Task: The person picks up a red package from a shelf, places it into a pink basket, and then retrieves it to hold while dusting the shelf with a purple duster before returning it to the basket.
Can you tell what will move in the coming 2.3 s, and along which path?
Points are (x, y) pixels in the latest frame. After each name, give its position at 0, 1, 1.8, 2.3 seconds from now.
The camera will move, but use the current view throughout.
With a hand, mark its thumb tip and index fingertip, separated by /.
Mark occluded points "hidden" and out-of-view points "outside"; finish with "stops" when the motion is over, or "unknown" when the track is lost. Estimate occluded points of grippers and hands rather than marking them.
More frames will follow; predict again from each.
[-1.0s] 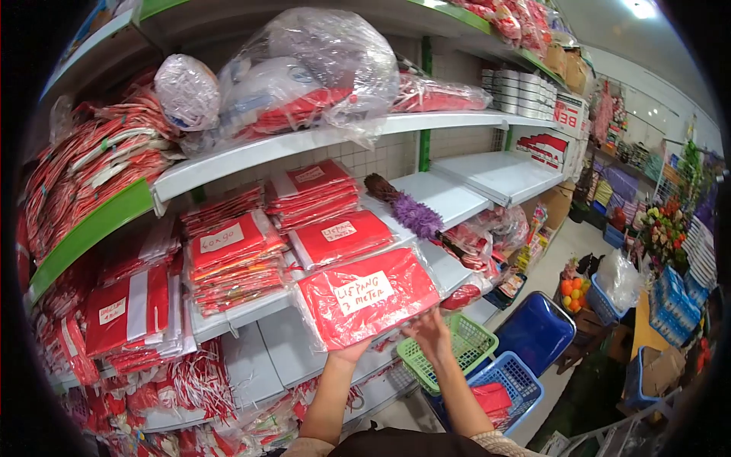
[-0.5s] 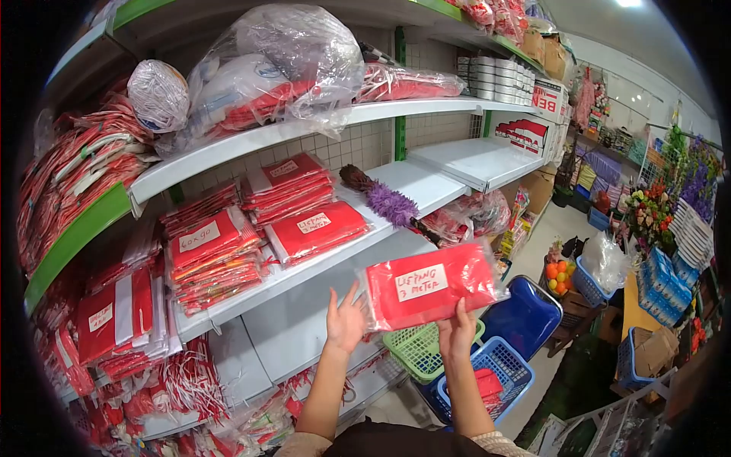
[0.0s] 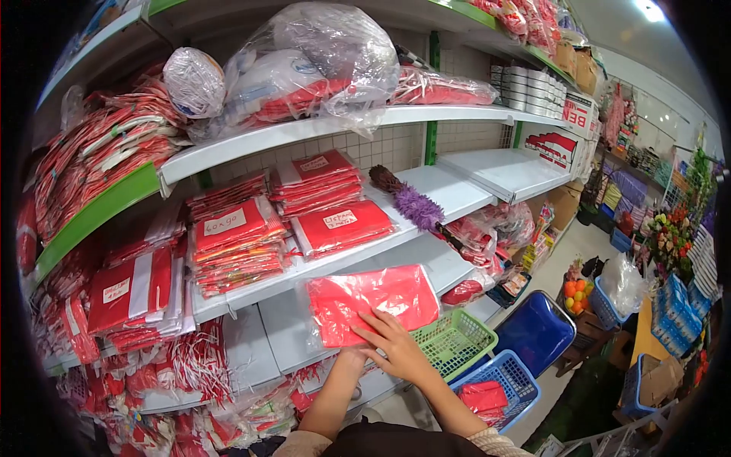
red package in clear plastic: (372, 305) (337, 294) (339, 285) (339, 284)
purple and brown feather duster: (416, 207) (417, 238) (415, 289) (435, 288)
left hand: (346, 309)/(368, 301) (315, 295)/(336, 282) (325, 282)/(345, 269) (320, 283)/(342, 268)
right hand: (366, 346)/(358, 326) (436, 301)/(443, 287) (460, 347)/(465, 339) (467, 354)/(471, 349)

